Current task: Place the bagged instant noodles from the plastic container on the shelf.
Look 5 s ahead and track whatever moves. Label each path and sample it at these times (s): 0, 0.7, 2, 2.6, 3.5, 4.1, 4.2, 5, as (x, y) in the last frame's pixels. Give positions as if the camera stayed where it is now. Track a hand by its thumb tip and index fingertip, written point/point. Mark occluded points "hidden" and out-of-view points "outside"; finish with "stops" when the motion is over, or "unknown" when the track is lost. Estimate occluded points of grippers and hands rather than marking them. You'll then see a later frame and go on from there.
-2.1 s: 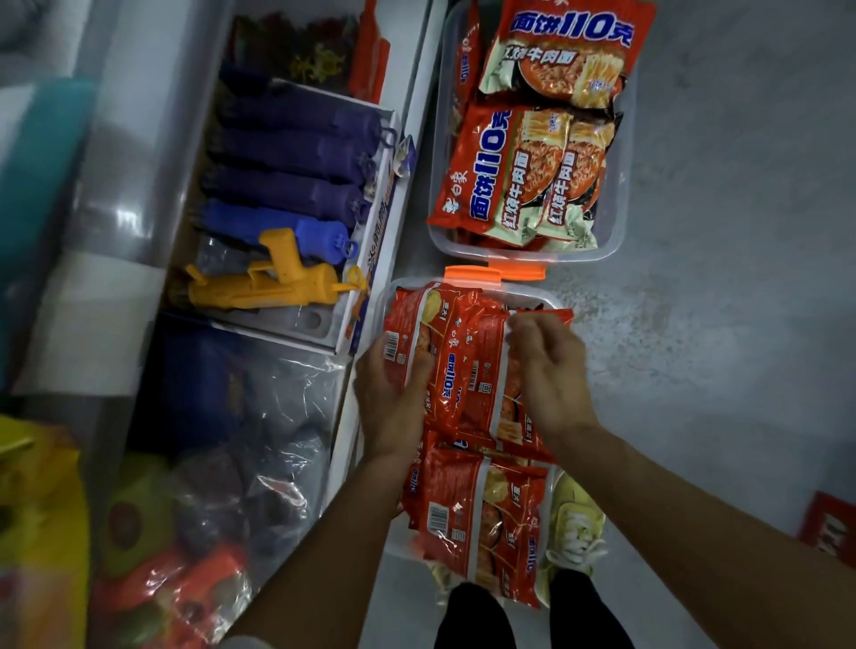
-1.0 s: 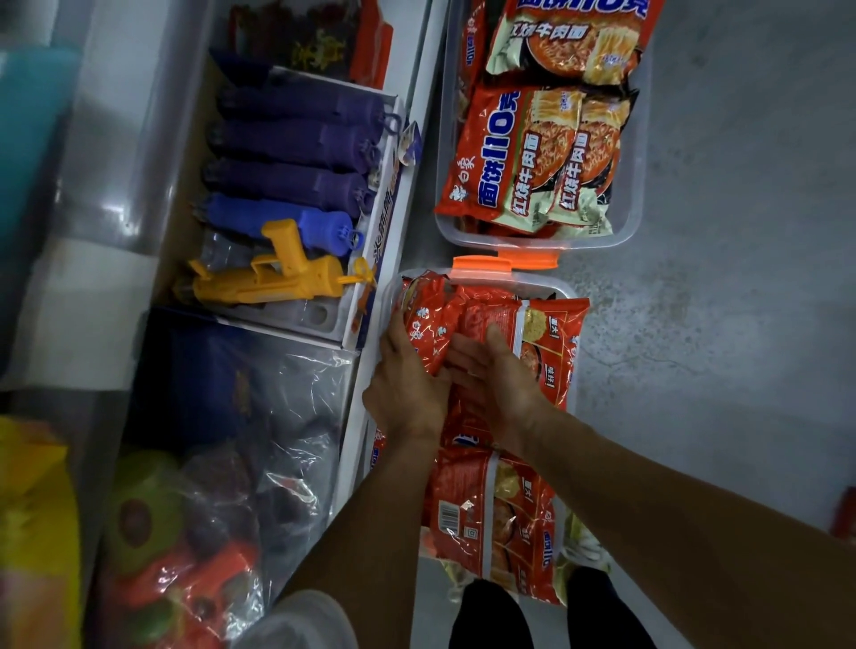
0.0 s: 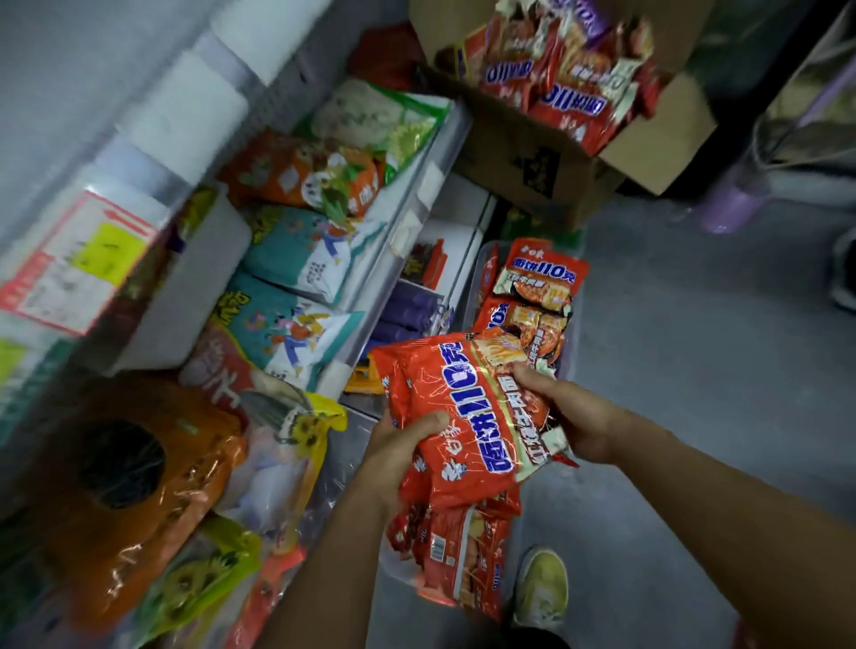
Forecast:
red instant noodle packet: (475, 415) (250, 418) hidden hidden hidden hidden hidden hidden
red instant noodle packet: (391, 381) outside hidden hidden hidden hidden hidden hidden
left hand: (456, 424)/(435, 399) outside/(254, 397) unknown
right hand: (507, 373)/(498, 391) (425, 299)/(385, 334) unknown

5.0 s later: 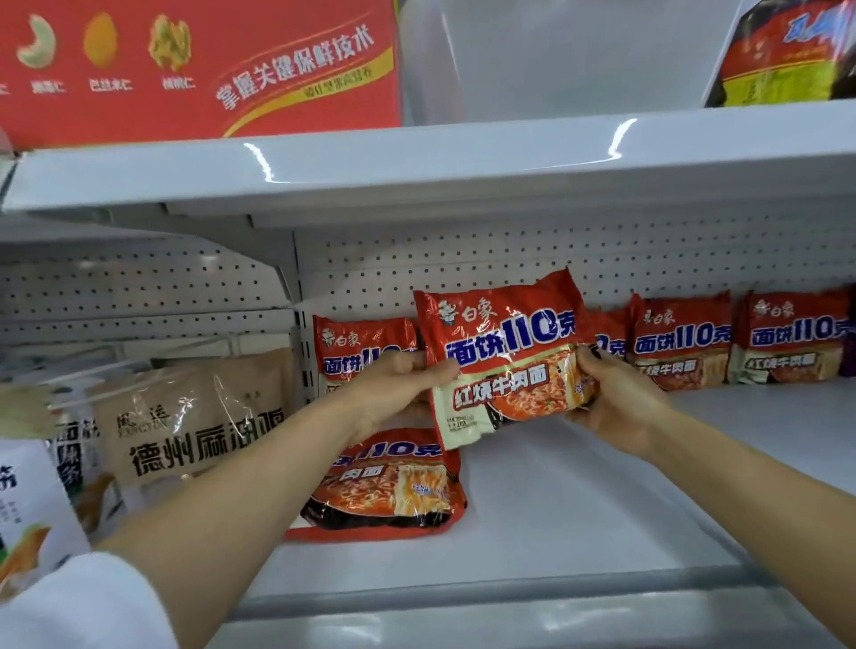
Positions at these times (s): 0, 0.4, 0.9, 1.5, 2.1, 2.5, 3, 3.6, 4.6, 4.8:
red instant noodle packet: (381, 482) (381, 482) (377, 480) (352, 389) (360, 371) (361, 370) (361, 370) (367, 382) stops
red instant noodle packet: (508, 356) (525, 363) (510, 381) (519, 374) (481, 361) (481, 361) (478, 362) (486, 364) stops
left hand: (461, 377)/(462, 379) (414, 373)/(402, 380) (359, 457)/(339, 466) (334, 379)/(318, 363) (345, 356)/(308, 342) (374, 387)/(287, 336) (393, 376)/(344, 328) (504, 425)/(513, 422) outside outside
right hand: (576, 351)/(552, 350) (557, 369)/(550, 354) (539, 390)/(530, 373) (546, 383)/(550, 368) (496, 366)/(519, 345) (485, 372)/(520, 347) (496, 365)/(537, 343) (556, 415)/(556, 439) outside outside

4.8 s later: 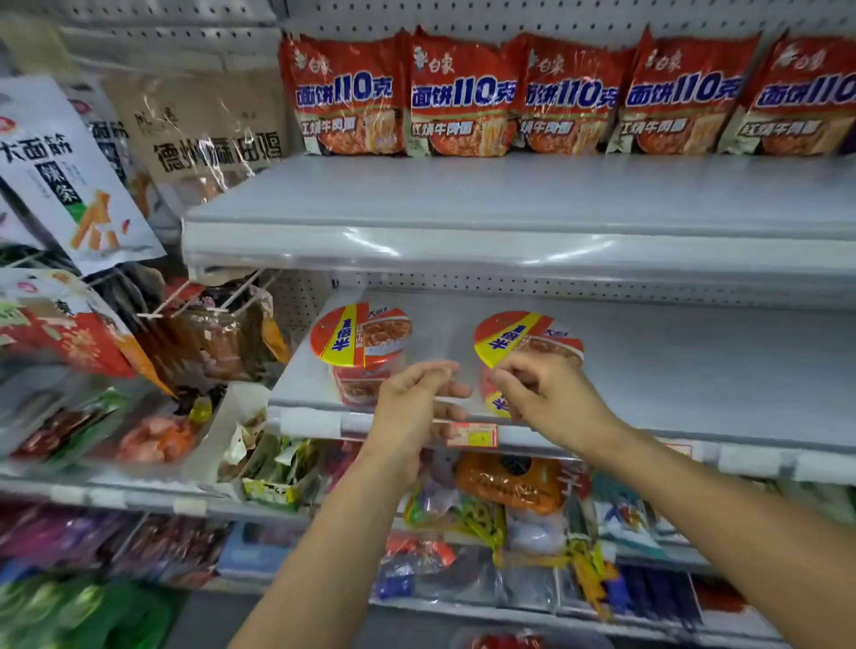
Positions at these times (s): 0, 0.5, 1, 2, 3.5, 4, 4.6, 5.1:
left hand: (445, 371)/(461, 368) (537, 516)/(549, 514) outside outside outside outside outside outside
right hand: (494, 369)/(497, 386) (587, 514)/(587, 526) outside outside outside/(508, 631) outside/(514, 635) outside/(540, 636) outside/(559, 636)

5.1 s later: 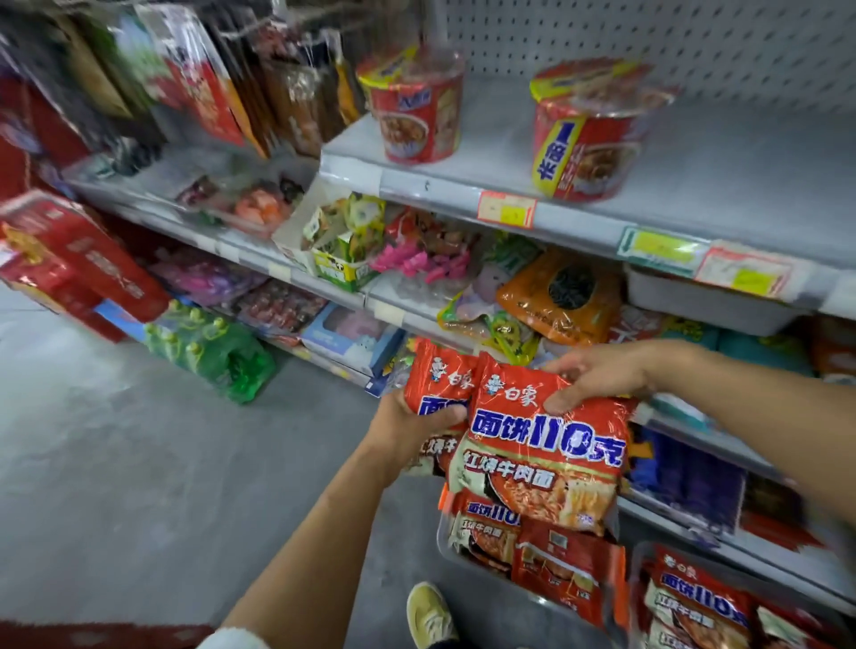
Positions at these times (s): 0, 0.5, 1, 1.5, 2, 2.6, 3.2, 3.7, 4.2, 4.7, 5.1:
red instant noodle packet: (441, 408) (449, 320) (463, 54) outside outside outside outside outside outside outside outside
red instant noodle packet: (542, 448) (621, 363) outside outside outside outside outside outside stops
left hand: (469, 416)/(452, 399) (481, 324)/(462, 307) outside/(459, 18) outside outside outside outside outside outside outside outside
right hand: (546, 411)/(529, 398) (620, 296)/(586, 292) outside unknown

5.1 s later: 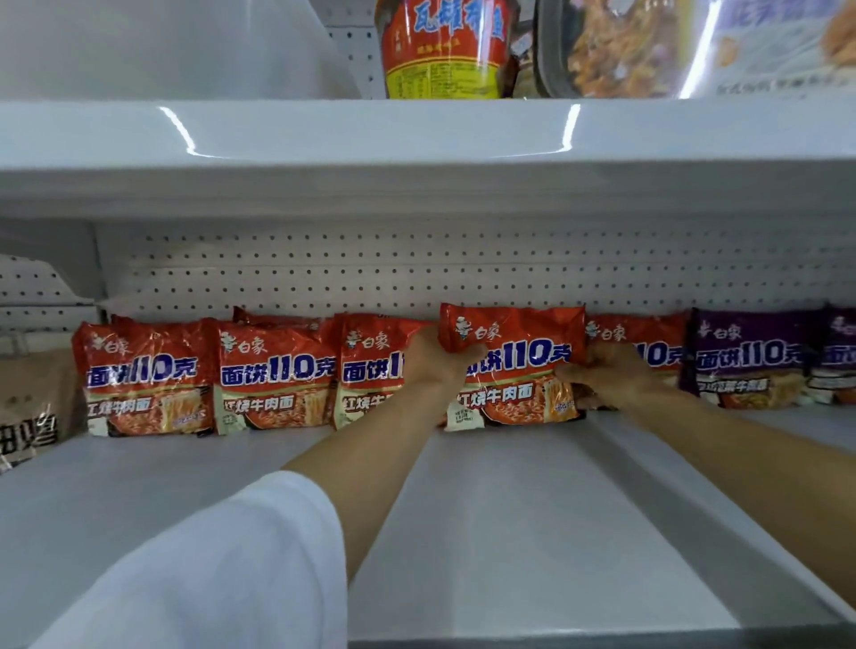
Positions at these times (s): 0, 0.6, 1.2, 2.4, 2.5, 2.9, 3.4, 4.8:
red instant noodle packet: (515, 367) (522, 371) (545, 395) stops
left hand: (488, 345)/(464, 336) (481, 363)/(450, 332) (515, 385)/(504, 375) outside outside outside outside outside
right hand: (553, 375)/(560, 367) (556, 375)/(569, 369) (572, 376)/(582, 387) outside outside outside outside outside

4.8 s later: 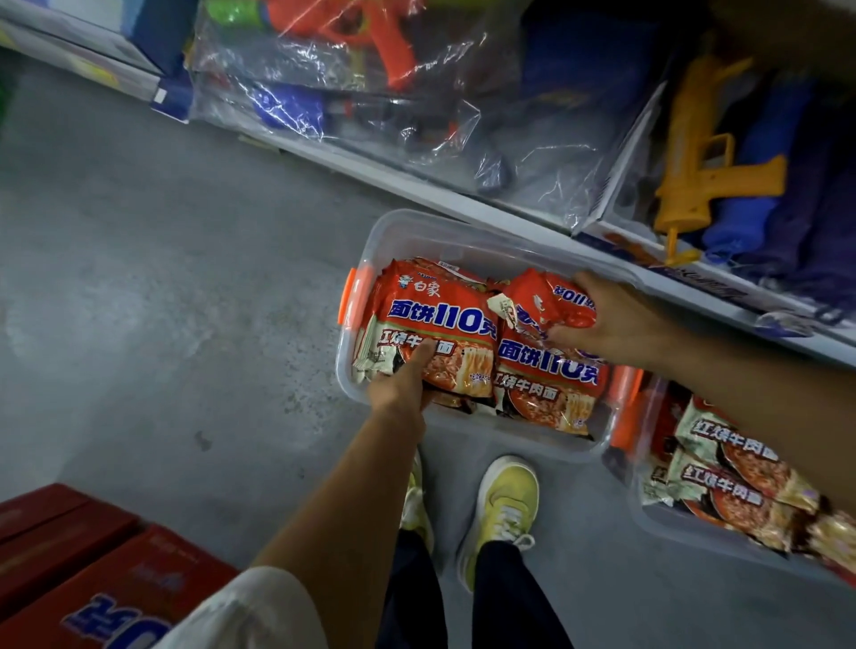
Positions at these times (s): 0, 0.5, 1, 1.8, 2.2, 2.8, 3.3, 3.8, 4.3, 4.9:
red instant noodle packet: (431, 332) (420, 339) (400, 302) hidden hidden hidden hidden hidden hidden hidden
red instant noodle packet: (546, 308) (597, 329) (657, 379) hidden hidden hidden hidden hidden hidden hidden
left hand: (439, 345)/(418, 358) (418, 351)/(401, 346) (410, 260)/(421, 275) unknown
right hand: (537, 338)/(550, 288) (597, 330)/(590, 288) (762, 319)/(622, 287) unknown

